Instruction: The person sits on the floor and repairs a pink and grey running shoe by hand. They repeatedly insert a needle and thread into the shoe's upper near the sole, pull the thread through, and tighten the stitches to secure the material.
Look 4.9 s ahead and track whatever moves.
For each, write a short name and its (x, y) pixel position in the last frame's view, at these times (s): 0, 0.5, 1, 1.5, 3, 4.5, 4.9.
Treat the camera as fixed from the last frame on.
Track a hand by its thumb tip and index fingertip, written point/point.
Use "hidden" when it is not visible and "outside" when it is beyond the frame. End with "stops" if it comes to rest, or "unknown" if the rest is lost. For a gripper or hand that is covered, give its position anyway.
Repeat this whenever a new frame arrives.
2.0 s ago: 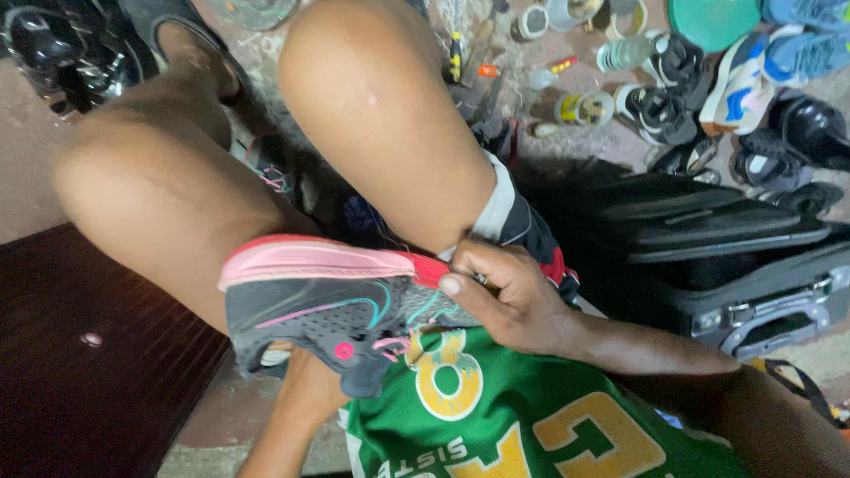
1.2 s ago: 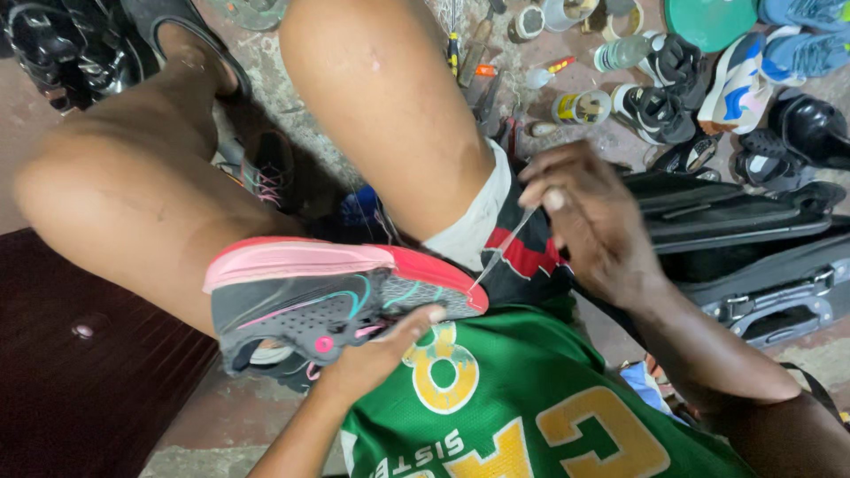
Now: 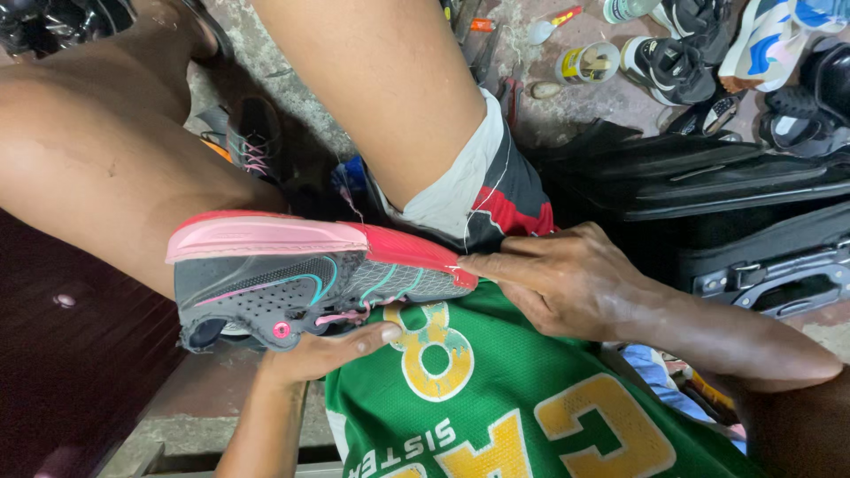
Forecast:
pink and grey running shoe: (319, 279) (315, 277) (312, 267) (310, 266) (321, 260) stops
stitching awl needle: (478, 270) (469, 261) hidden hidden hidden hidden (475, 240)
white sewing thread: (467, 236) (467, 236) (467, 236) (467, 236) hidden hidden (456, 257)
left hand: (385, 333)/(373, 284) (392, 336)/(386, 290) (392, 316)/(384, 275) (369, 327)/(354, 293) (345, 299)/(333, 290) (357, 270)/(354, 257) (350, 284)/(349, 267)
right hand: (503, 282)/(470, 258) (493, 282)/(460, 260) (482, 276)/(448, 246) (464, 261)/(459, 243) (461, 262)/(463, 254) (474, 274)/(472, 252) (464, 264)/(517, 227)

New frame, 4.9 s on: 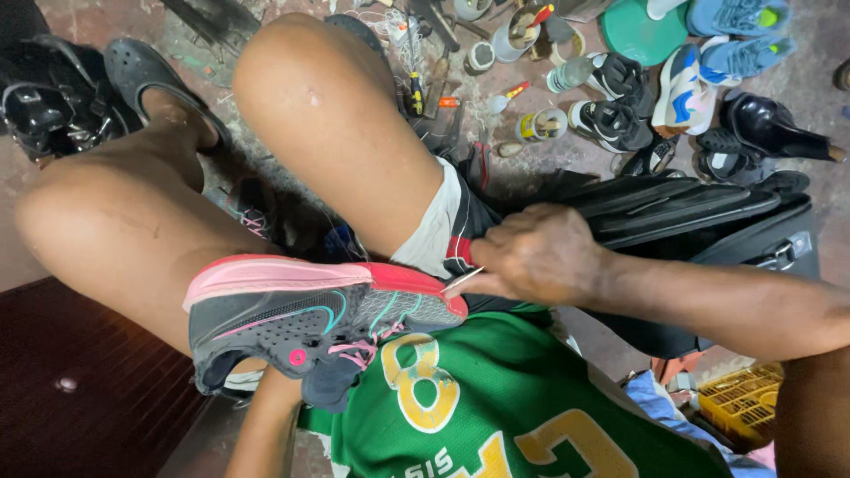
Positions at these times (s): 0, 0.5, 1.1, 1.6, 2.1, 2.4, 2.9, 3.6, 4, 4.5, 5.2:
stitching awl needle: (465, 279) (497, 261) (499, 280) (523, 273) (511, 273) (504, 272) (492, 272) (467, 288) (464, 285) (474, 286) (503, 248)
white sewing thread: (452, 287) (462, 275) (449, 287) (455, 298) (478, 232) (437, 294) (460, 281) (235, 385) (439, 285) (439, 285) (451, 277)
left hand: (355, 334)/(352, 318) (312, 395)/(311, 385) (434, 289)/(429, 281) (435, 315)/(434, 248) (471, 329)/(416, 235) (469, 317)/(408, 227) (268, 397)/(243, 389) (204, 401)/(195, 465) (310, 389)/(297, 362) (351, 353)/(337, 320) (349, 369)/(341, 340)
right hand: (458, 301)/(500, 263) (488, 280)/(535, 256) (477, 316)/(463, 275) (503, 299)/(508, 297) (527, 180)/(537, 176) (556, 237)/(536, 209) (499, 283)/(470, 257) (431, 325)/(429, 276) (434, 326)/(422, 270) (467, 337)/(427, 257) (474, 264)/(486, 274)

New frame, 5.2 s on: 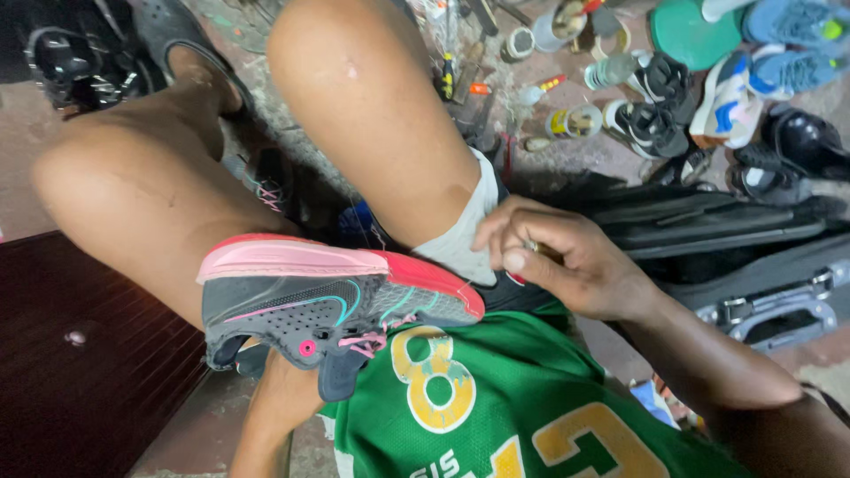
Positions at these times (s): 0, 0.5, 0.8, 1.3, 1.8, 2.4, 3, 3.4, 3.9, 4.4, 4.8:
pink and grey running shoe: (339, 300) (336, 295) (336, 301) (332, 285) (341, 293) (323, 294) (320, 269) (320, 267) (327, 265) (329, 255) (334, 251)
stitching awl needle: (534, 247) (497, 247) (480, 249) (434, 252) (450, 235) (517, 169) (465, 302) (459, 301) (463, 283) (459, 280) (455, 278)
white sewing thread: (475, 272) hidden hidden hidden hidden (462, 283) (445, 252) (445, 252) (445, 252) (445, 252) (269, 292)
left hand: (356, 353)/(350, 322) (304, 319)/(313, 296) (371, 350)/(364, 317) (397, 332)/(388, 296) (353, 381)/(353, 340) (401, 337)/(393, 312) (398, 316)/(383, 290) (398, 318)/(382, 287) (395, 342)/(390, 303) (409, 337)/(401, 300) (253, 339)/(245, 340)
right hand: (502, 261)/(512, 272) (484, 231)/(490, 257) (472, 245)/(480, 273) (400, 252)/(427, 260) (415, 241)/(443, 260) (537, 195)/(522, 183) (494, 317)/(455, 290) (493, 317)/(452, 290) (494, 306)/(454, 272) (486, 316)/(453, 292) (461, 287)/(455, 274)

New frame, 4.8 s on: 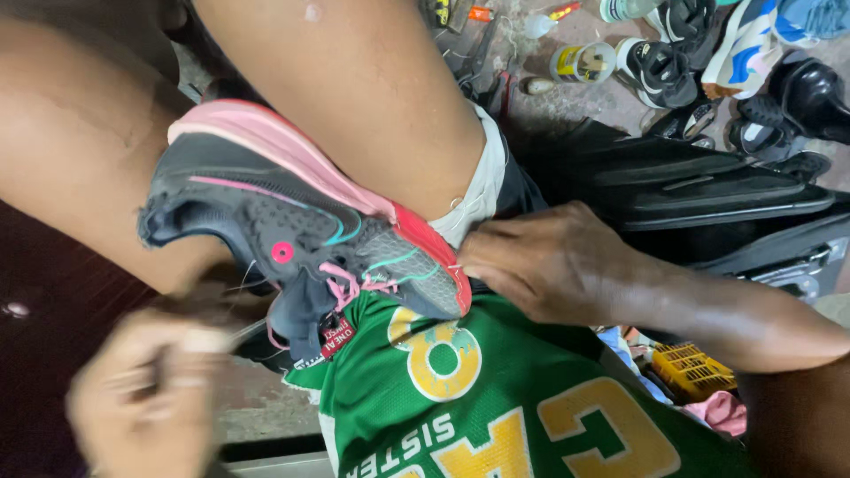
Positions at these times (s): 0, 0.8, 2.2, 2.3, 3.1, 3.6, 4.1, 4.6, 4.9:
pink and grey running shoe: (312, 223) (312, 223) (325, 238) (323, 240) (321, 231) (314, 224) (312, 228) (324, 231) (326, 234)
stitching awl needle: (462, 267) (517, 248) (469, 270) (467, 269) (491, 243) (508, 224) (517, 238) (536, 235) (500, 235)
white sewing thread: (242, 283) (261, 327) (237, 278) (237, 278) (237, 257) (480, 243) (491, 245) (430, 277) (432, 275)
left hand: (227, 332)/(217, 332) (240, 338)/(232, 338) (351, 293)/(359, 254) (352, 292)/(359, 254) (341, 301)/(349, 266) (314, 296)/(306, 271) (471, 278)/(471, 255) (401, 298)/(401, 252) (398, 298)/(405, 259)
right hand: (469, 278)/(463, 263) (493, 268)/(479, 253) (495, 289)/(475, 274) (492, 290)/(470, 273) (497, 286)/(477, 257) (508, 233)/(565, 216) (508, 268)/(555, 242) (500, 245)/(505, 236) (498, 246)/(487, 220)

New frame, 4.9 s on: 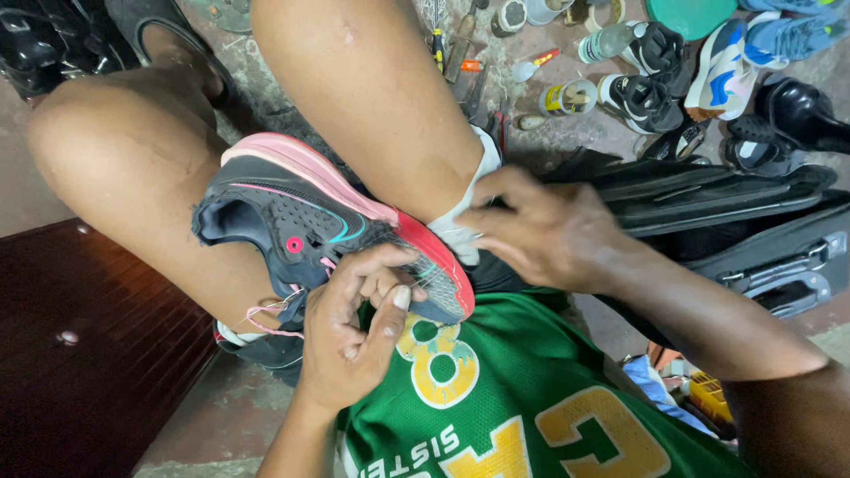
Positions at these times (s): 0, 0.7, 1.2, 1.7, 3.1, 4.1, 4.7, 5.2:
pink and grey running shoe: (335, 231) (328, 236) (325, 236) (325, 239) (380, 214) (357, 234) (359, 231) (333, 233)
stitching awl needle: (489, 234) (481, 269) (497, 261) hidden (486, 198) (480, 256) (484, 256) (477, 267)
white sewing thread: (430, 272) (441, 273) (471, 278) (443, 271) (269, 218) (271, 291) (193, 293) (349, 256)
left hand: (400, 292)/(404, 255) (395, 294)/(417, 243) (488, 312)/(443, 199) (489, 301)/(428, 188) (304, 280)/(298, 244) (244, 313)/(225, 302) (270, 308)/(271, 278) (306, 277)/(303, 273)
right hand: (489, 245)/(475, 221) (477, 286)/(473, 254) (475, 264)/(482, 255) (543, 248)/(516, 214) (458, 235)/(451, 201) (452, 290)/(448, 236) (451, 290)/(447, 235) (433, 302)/(428, 243)

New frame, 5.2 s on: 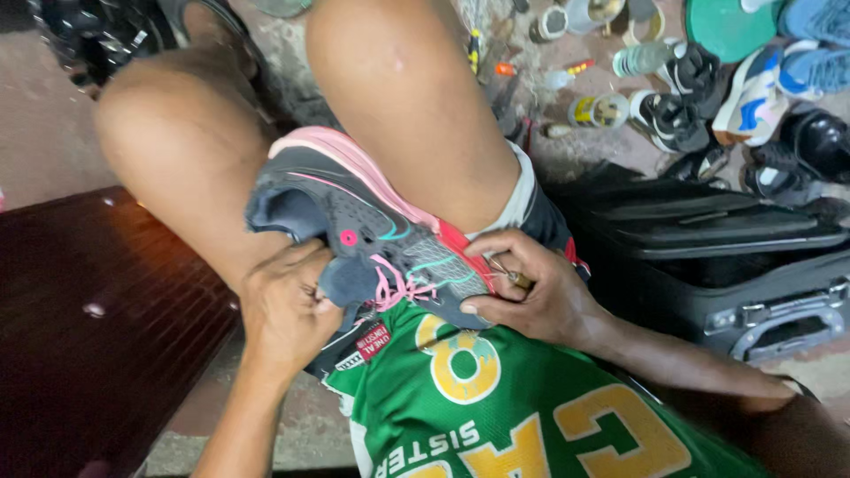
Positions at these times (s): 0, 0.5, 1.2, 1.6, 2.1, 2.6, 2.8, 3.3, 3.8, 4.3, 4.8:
pink and grey running shoe: (375, 232) (375, 231) (379, 216) (370, 209) (365, 209) (379, 237) (377, 237) (377, 236) (376, 239) (373, 227) (380, 228)
stitching awl needle: (513, 278) (517, 270) (551, 208) (482, 218) (513, 215) (516, 271) (512, 275) (508, 278) (503, 273) (499, 268) (494, 263)
white sewing thread: (387, 255) (519, 235) (519, 235) (519, 235) (519, 235) (519, 235) (519, 235) (519, 235) (519, 235) (519, 235) (291, 272)
left hand: (345, 273)/(342, 269) (357, 269)/(333, 272) (368, 285)/(359, 264) (366, 256)/(356, 249) (339, 311)/(339, 222) (414, 327)/(411, 285) (410, 325)/(407, 286) (409, 329)/(408, 281) (415, 343)/(414, 308) (425, 336)/(417, 308) (267, 297)/(266, 296)
right hand: (466, 308)/(465, 250) (509, 328)/(481, 226) (535, 217)/(542, 250) (449, 223)/(484, 238) (525, 197)/(508, 224) (534, 287)/(508, 258) (533, 294)/(506, 266) (537, 296)/(498, 265) (543, 303)/(493, 263) (515, 295)/(493, 267) (501, 269)/(503, 262)

